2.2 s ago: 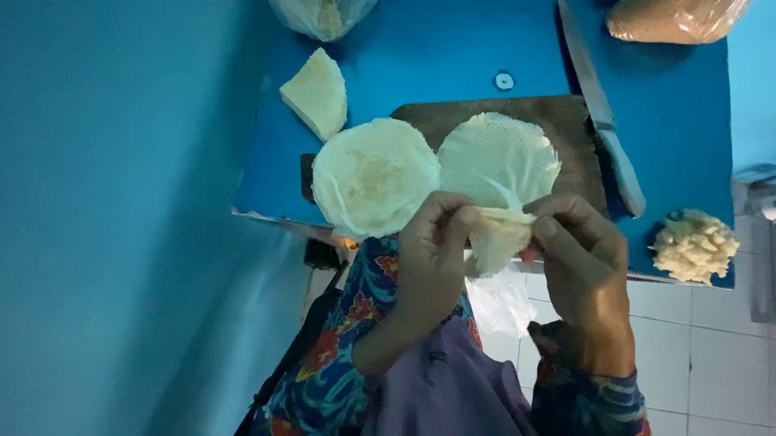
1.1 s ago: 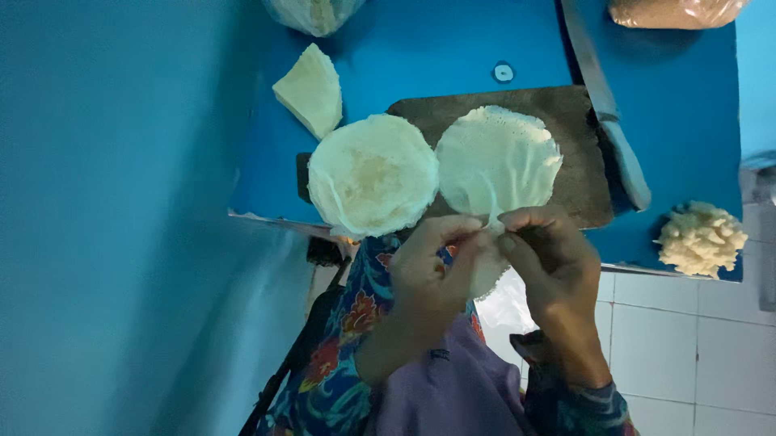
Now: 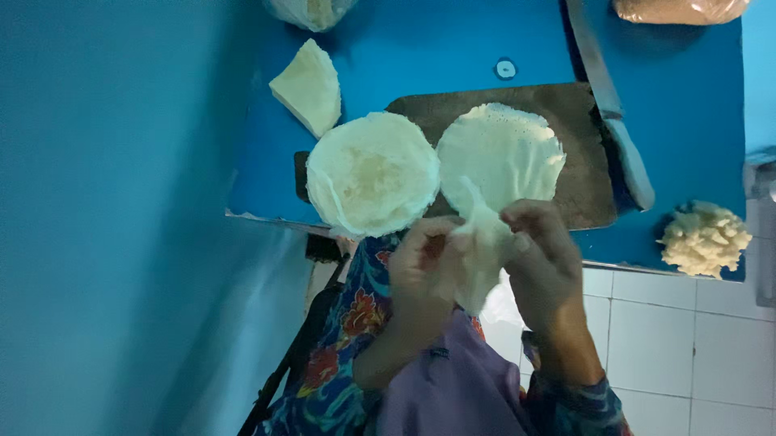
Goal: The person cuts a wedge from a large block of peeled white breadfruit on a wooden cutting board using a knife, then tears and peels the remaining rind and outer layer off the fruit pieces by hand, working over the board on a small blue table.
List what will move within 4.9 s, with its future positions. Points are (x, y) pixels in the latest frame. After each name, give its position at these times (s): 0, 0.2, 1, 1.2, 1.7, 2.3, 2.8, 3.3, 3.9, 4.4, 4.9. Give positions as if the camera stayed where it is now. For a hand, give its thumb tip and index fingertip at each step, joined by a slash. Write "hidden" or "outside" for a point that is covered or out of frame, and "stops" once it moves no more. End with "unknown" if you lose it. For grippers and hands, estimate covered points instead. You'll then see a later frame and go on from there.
thin round pale wrapper: (487, 248) (490, 253) (492, 252) (486, 237) (487, 246) (507, 240) (563, 249) (632, 205) (492, 152) (495, 158) (493, 161)
thin round pale wrapper: (477, 251) (473, 256) (468, 252) (466, 237) (468, 243) (453, 237) (441, 244) (404, 246) hidden hidden hidden
left hand: (460, 243)/(461, 237) (456, 246)/(451, 235) (439, 245)/(443, 234) (465, 251)/(458, 229) (448, 233)/(451, 231) (413, 228)/(409, 217) (396, 235)/(397, 226) (382, 183)/(398, 170) (470, 207)/(468, 192) (476, 211)/(474, 198) (471, 216)/(477, 206)
right hand: (506, 240)/(512, 219) (509, 235)/(516, 223) (515, 236)/(518, 229) (515, 237)/(518, 227) (504, 240)/(504, 227) (535, 233)/(541, 229) (627, 226)/(629, 229) (659, 184)/(662, 183) (538, 141)/(542, 122) (544, 147)/(550, 126) (545, 156)/(560, 129)

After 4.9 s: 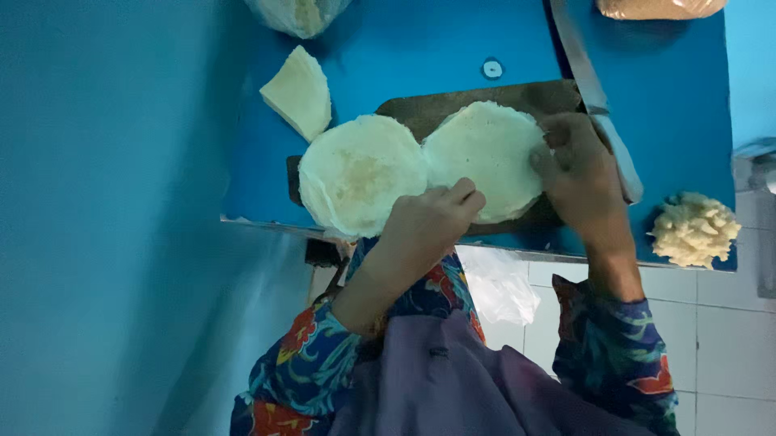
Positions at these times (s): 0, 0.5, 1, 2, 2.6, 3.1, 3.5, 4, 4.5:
stack of round pale wrappers: (360, 174) (360, 174) (360, 174) (360, 174) (360, 174) (360, 174) (360, 174) (346, 166) (406, 203)
thin round pale wrapper: (484, 160) (497, 140) (497, 140) hidden hidden hidden hidden hidden hidden
thin round pale wrapper: hidden (472, 210) (482, 205) (489, 171) (484, 167) (488, 162) (478, 165) stops
left hand: (465, 214)/(470, 205) (489, 175)/(493, 164) (473, 199)/(468, 151) (455, 195)/(454, 189) (446, 139)/(440, 132) (441, 131)/(445, 117) (364, 162)/(362, 142) (307, 216)/(292, 188) (388, 244)/(426, 217)
right hand: (535, 153)/(549, 126) (484, 224)/(485, 165) (536, 186)/(532, 186) (529, 192)/(524, 182) (516, 121)/(517, 106) (521, 118)/(517, 107) (471, 161)/(475, 110) (359, 197)/(361, 169) (432, 288)/(430, 229)

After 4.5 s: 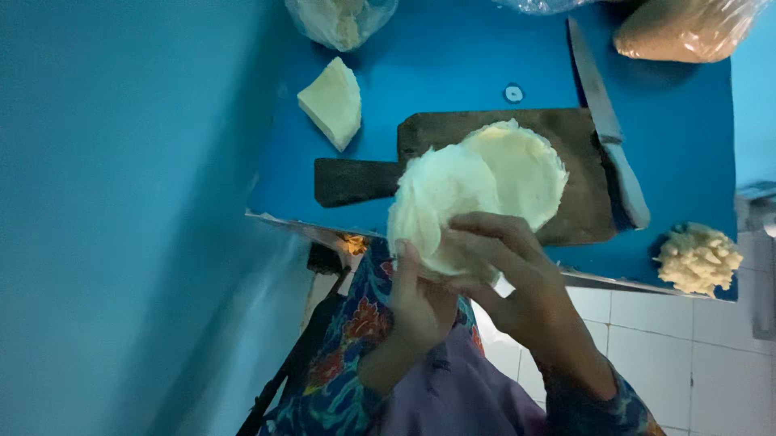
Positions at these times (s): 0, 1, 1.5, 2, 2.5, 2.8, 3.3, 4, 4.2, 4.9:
stack of round pale wrappers: (443, 206) (442, 219) (449, 222) (323, 196) (321, 192) (339, 191) (353, 191) (369, 191) (371, 191) (377, 196)
thin round pale wrapper: hidden (501, 216) (524, 220) (629, 179) (501, 181) (504, 179) (506, 174) (498, 180) (499, 179) (501, 170)
left hand: (402, 251)/(440, 228) (432, 241)/(433, 218) (419, 246)/(430, 218) (297, 234)/(300, 180) (289, 229)/(296, 179) (307, 225)/(310, 178) (319, 221)/(326, 179) (339, 218)/(348, 179) (337, 218)/(347, 179) (347, 220)/(354, 184)
right hand: (445, 295)/(448, 237) (514, 219)/(511, 205) (528, 205)/(533, 189) (632, 148)/(635, 140) (529, 158)/(529, 137) (537, 158)/(544, 128) (492, 218)/(496, 207) (511, 147)/(508, 137) (514, 136)/(512, 131) (493, 211)/(491, 203)

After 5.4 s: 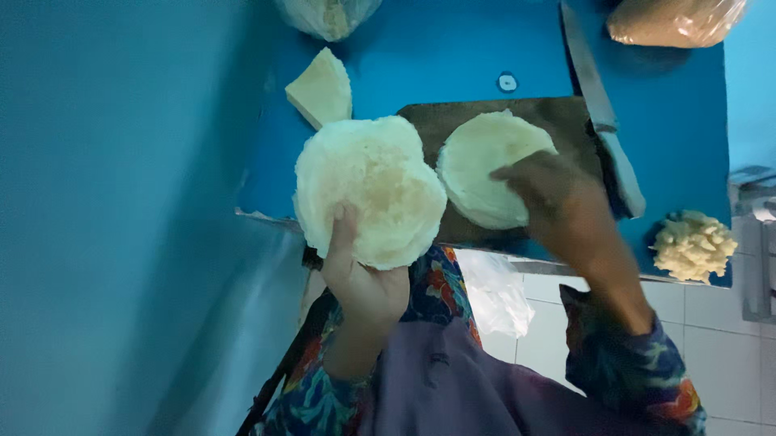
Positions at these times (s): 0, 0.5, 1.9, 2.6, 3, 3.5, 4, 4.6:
stack of round pale wrappers: (370, 191) (397, 180) (447, 194) (436, 207) (440, 197) (417, 190) (419, 203) (419, 202)
thin round pale wrapper: hidden hidden hidden (483, 199) (485, 203) (467, 194) (473, 202) (476, 191)
left hand: (342, 213)/(347, 176) (356, 198)/(386, 163) (464, 231)/(459, 209) (429, 223)/(437, 196) (426, 240)/(440, 202) (419, 217)/(403, 188) (432, 210)/(419, 188) (425, 214)/(407, 188)
right hand: (511, 196)/(492, 180) (506, 210)/(497, 194) (471, 233)/(480, 215) (505, 191)/(509, 181) (504, 179)/(498, 162) (502, 184)/(507, 172) (493, 181)/(505, 165) (489, 182)/(488, 175)

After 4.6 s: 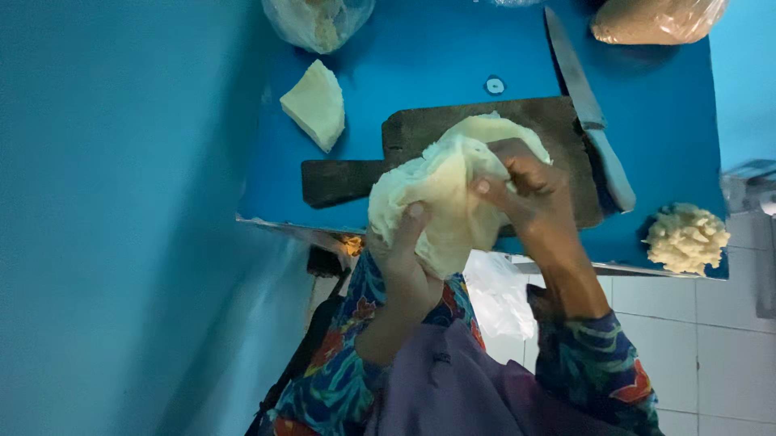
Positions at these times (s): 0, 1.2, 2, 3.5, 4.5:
stack of round pale wrappers: (412, 203) (320, 191) (364, 190) (411, 182) (440, 192)
thin round pale wrapper: (467, 191) (500, 150) (486, 168) (487, 159) (487, 159)
left hand: (419, 215)/(401, 191) (279, 210)/(297, 167) (331, 195)/(349, 164) (379, 184)/(405, 162) (434, 209)/(433, 171)
right hand: (479, 181)/(478, 175) (545, 113)/(540, 111) (517, 165)/(523, 128) (481, 166)/(484, 150) (468, 215)/(464, 202)

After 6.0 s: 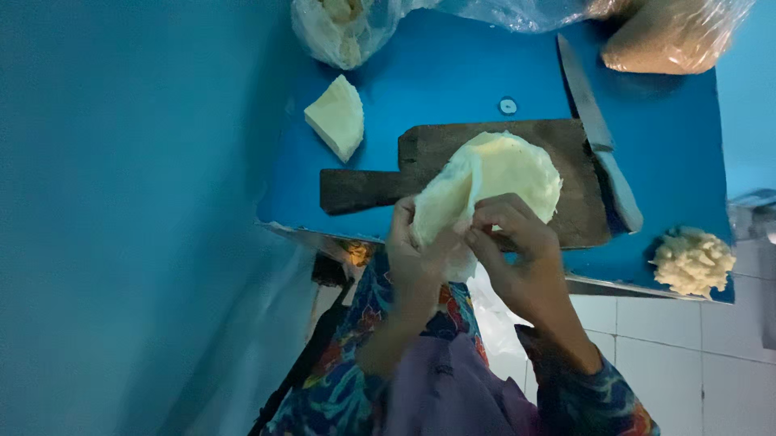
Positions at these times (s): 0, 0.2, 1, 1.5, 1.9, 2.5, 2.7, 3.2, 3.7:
stack of round pale wrappers: (446, 208) (445, 209) (457, 219) (420, 237) (434, 228) (426, 233) (423, 232) (423, 226) (382, 201)
thin round pale wrapper: hidden hidden hidden (461, 243) (469, 250) (467, 225) (464, 235) (466, 225) (508, 223)
left hand: (458, 221)/(437, 198) (451, 224)/(437, 204) (447, 241)/(460, 218) (418, 243)/(426, 227) (427, 252)/(430, 235) (409, 244)/(420, 226) (401, 245)/(413, 223) (395, 240)/(408, 214) (336, 222)/(356, 182)
right hand: (466, 234)/(468, 228) (460, 243)/(464, 232) (474, 243)/(480, 230) (491, 240)/(498, 225) (489, 224)/(498, 215) (486, 222)/(489, 210) (485, 212)/(493, 212) (480, 219)/(490, 199) (552, 184)/(551, 175)

